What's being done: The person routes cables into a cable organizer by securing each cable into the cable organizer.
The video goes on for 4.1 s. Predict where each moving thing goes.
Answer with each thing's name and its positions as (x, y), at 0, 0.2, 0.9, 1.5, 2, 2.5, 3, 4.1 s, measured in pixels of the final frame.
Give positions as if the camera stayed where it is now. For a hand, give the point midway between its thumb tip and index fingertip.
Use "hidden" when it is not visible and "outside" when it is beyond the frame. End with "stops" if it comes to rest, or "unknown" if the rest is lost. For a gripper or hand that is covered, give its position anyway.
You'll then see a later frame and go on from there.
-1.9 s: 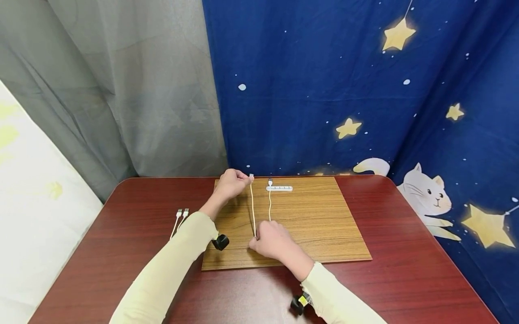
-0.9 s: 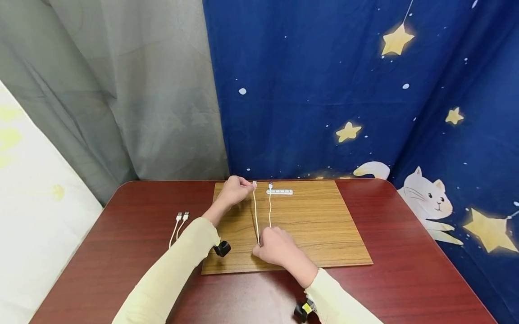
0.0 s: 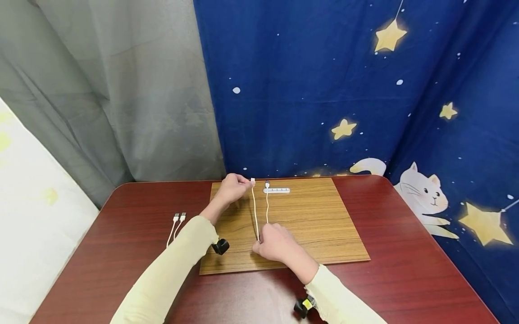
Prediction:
white USB cable: (255, 212) (257, 211) (260, 211) (261, 211) (264, 209) (265, 209) (267, 208) (269, 209)
left hand: (247, 186) (249, 185) (250, 185) (252, 185) (256, 184) (257, 184) stops
right hand: (257, 248) (259, 248) (262, 247) (264, 247) (266, 246) (267, 245) stops

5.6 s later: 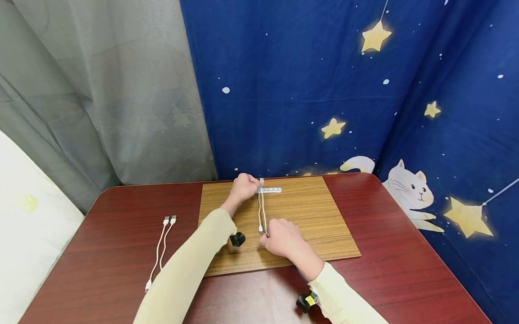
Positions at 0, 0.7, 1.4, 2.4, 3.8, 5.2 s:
right hand: (263, 240) (264, 238) (265, 236) (266, 235) (271, 232) (266, 233)

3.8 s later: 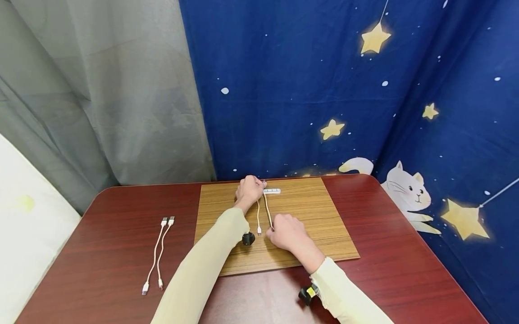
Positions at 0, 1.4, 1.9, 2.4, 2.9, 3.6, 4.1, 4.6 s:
left hand: (259, 186) (259, 186) (258, 186) (251, 181) (244, 184) (242, 187) (239, 189) (231, 194)
right hand: (269, 233) (265, 233) (264, 233) (267, 228) (263, 223) (258, 221) (252, 223) (243, 227)

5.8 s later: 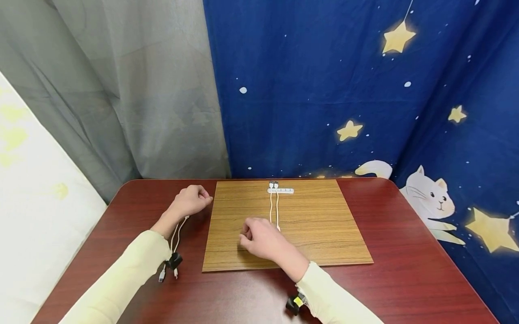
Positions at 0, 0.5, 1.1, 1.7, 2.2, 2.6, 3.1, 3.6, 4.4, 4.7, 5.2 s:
left hand: (204, 200) (192, 206) (182, 211) (181, 213) (180, 214) (181, 215) (181, 216) (181, 217) (181, 213) stops
right hand: (238, 238) (227, 245) (205, 260) (182, 271) (172, 271) (172, 272) (173, 273) (174, 273) (179, 272) (180, 272) (182, 270)

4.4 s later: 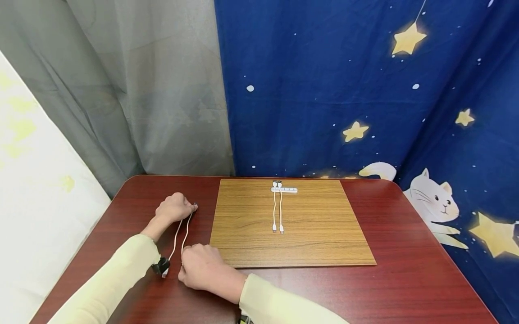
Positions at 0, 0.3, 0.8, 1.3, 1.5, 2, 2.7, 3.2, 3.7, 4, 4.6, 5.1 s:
white USB cable: (187, 235) (187, 234) (188, 232) (191, 229) (192, 229) (197, 224) (202, 221) (205, 220) (210, 218) (213, 217) (216, 215) (218, 215)
left hand: (185, 211) (186, 210) (186, 208) (189, 205) (190, 203) (193, 199) (195, 195) (196, 195) (201, 193) (203, 191) (207, 189) (208, 187)
right hand: (182, 269) (184, 269) (186, 267) (192, 265) (194, 263) (202, 259) (209, 255) (212, 254) (217, 253) (221, 252) (223, 252) (224, 250)

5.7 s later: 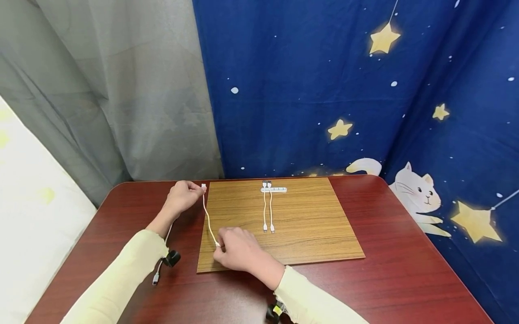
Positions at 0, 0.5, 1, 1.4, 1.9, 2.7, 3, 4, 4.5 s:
white USB cable: (208, 217) (209, 218) (212, 217) (217, 216) (221, 215) (228, 212) (231, 211) (243, 207) (245, 205)
left hand: (197, 191) (198, 192) (200, 191) (205, 189) (209, 188) (217, 186) (220, 185) (232, 181) (235, 179)
right hand: (217, 251) (219, 252) (222, 251) (227, 251) (231, 250) (236, 248) (238, 247) (248, 242) (251, 241)

